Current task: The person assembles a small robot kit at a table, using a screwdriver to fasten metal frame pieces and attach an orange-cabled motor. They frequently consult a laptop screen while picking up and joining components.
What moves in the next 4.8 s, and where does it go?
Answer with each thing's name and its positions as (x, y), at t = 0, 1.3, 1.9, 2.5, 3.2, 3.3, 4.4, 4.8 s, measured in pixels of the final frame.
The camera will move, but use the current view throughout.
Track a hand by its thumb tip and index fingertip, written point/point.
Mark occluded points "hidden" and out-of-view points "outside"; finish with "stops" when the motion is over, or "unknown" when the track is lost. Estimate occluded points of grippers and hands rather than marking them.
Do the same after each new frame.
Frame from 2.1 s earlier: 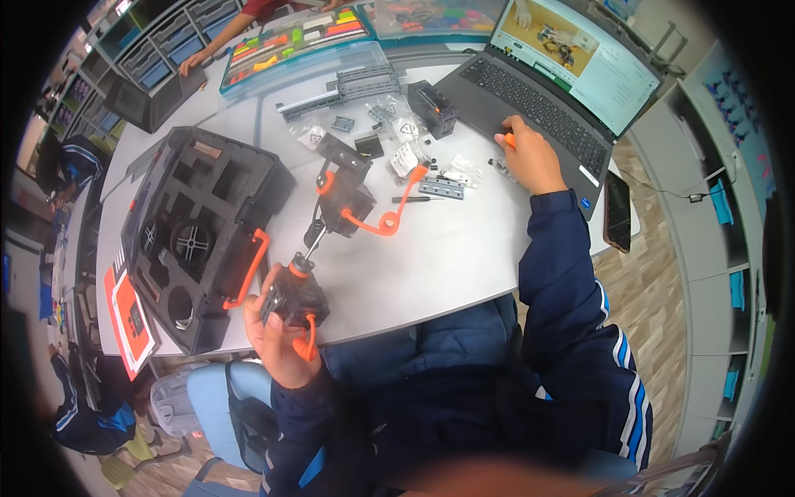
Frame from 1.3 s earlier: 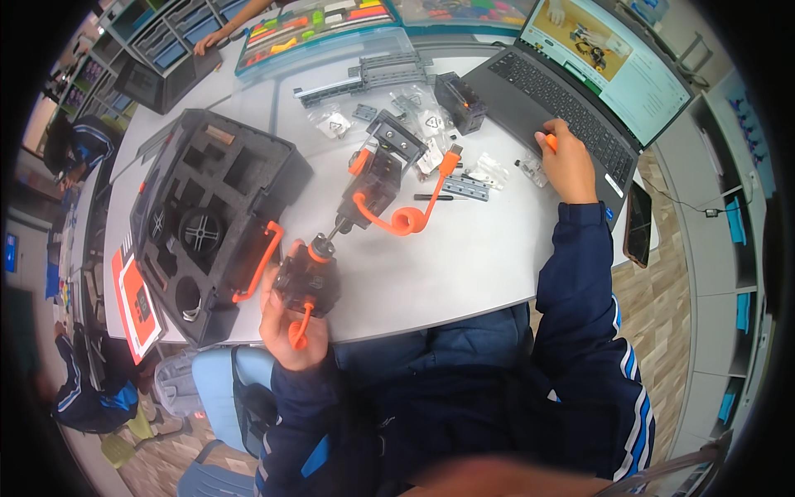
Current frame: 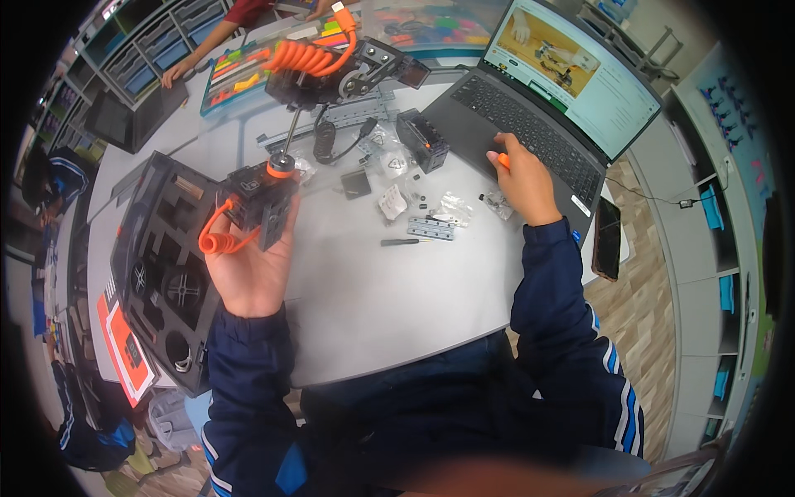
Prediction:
robot motor assembly with coiled cables: (302, 94) hidden (324, 122) stops

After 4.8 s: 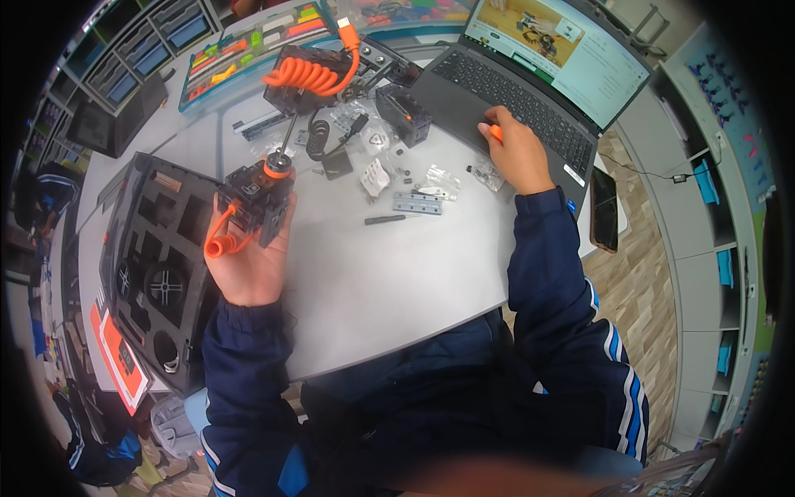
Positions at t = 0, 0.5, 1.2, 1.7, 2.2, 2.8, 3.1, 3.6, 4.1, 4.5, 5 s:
robot motor assembly with coiled cables: (301, 98) (293, 95) (331, 107) (320, 108) (329, 103) (372, 113) (409, 121) (389, 133) (368, 157) (355, 166) (355, 165)
orange-handled screwdriver: (496, 130) (452, 122) (429, 148) (426, 150) (420, 153) (415, 175) (426, 171) (426, 180) (410, 192) (410, 195) (423, 197)
left hand: (214, 203)/(243, 171) (220, 201)/(244, 170) (251, 202)/(285, 178) (252, 202)/(291, 179) (257, 200)/(298, 176) (278, 205)/(324, 181) (323, 241)/(320, 192) (382, 281)/(354, 178) (387, 305)/(356, 184) (389, 304)/(367, 198) (394, 292)/(379, 211)
right hand: (484, 126)/(492, 119) (422, 123)/(427, 103) (381, 148)/(363, 141) (376, 158)/(361, 131) (372, 156)/(365, 123) (365, 169)/(365, 140) (368, 156)/(360, 158) (364, 182)/(346, 168) (355, 210)/(334, 185) (348, 222)/(336, 204) (361, 218)/(375, 204)

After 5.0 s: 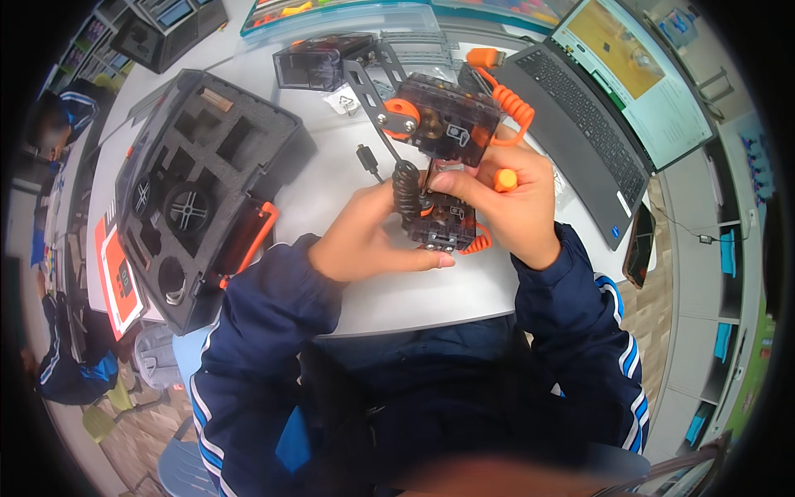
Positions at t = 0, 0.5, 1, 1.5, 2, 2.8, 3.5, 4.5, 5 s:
robot motor assembly with coiled cables: (441, 128) (409, 123) (404, 116) (351, 82) (357, 95) (319, 78) (299, 75) stops
orange-handled screwdriver: (504, 180) (551, 153) (539, 158) (529, 144) (531, 130) (487, 151) (569, 132) (573, 139) (583, 140)
left hand: (445, 268)/(451, 182) (443, 257)/(435, 199) (442, 254)/(429, 197) (425, 212)/(397, 157) (428, 224)/(406, 171) (413, 192)/(381, 144) (397, 174)/(367, 133) stops
right hand: (436, 184)/(452, 173) (503, 125)/(512, 63) (486, 140)/(488, 119) (481, 130)/(473, 132) (483, 122)/(476, 112) (446, 149)/(442, 153) (567, 131)/(580, 124) (570, 136)/(584, 138) (581, 142)/(586, 147)

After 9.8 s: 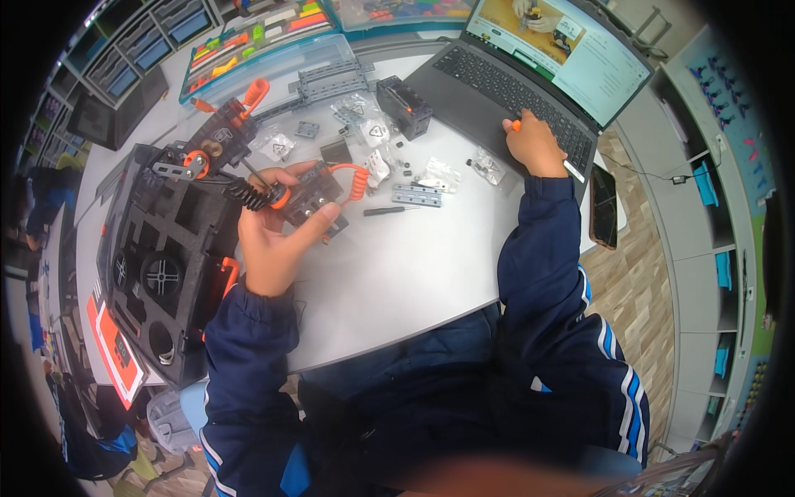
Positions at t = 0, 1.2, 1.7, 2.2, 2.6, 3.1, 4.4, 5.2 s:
orange-handled screwdriver: (514, 125) (506, 127) (514, 126) (513, 126) (502, 126) (506, 125) (489, 121) (487, 122)
right hand: (506, 121)/(521, 120) (491, 118)/(513, 115) (498, 117)/(525, 112) (499, 117)/(525, 111) (489, 119)/(513, 111) (492, 116)/(518, 109) (487, 120)/(494, 96) (483, 120)/(487, 101)

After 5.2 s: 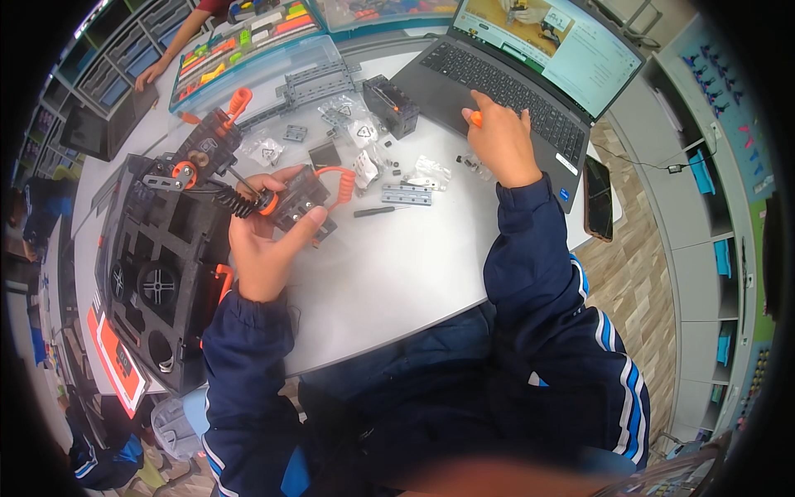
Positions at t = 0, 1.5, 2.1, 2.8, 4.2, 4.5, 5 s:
robot motor assembly with coiled cables: (212, 149) (210, 149) (212, 148) (221, 148) (189, 312) (190, 303) (195, 291)
orange-handled screwdriver: (476, 118) (468, 126) (471, 116) (466, 111) hidden (277, 98) (329, 65)
left hand: (319, 214)/(281, 184) (319, 214)/(281, 184) (318, 211)/(279, 180) (321, 211)/(287, 182) (311, 338)/(258, 317) (313, 334)/(259, 313) (315, 326)/(263, 308)
right hand: (472, 116)/(476, 97) (462, 124)/(464, 104) (466, 112)/(467, 90) (462, 106)/(458, 87) (269, 107)/(284, 96) (271, 105)/(289, 99) (352, 88)/(323, 61)

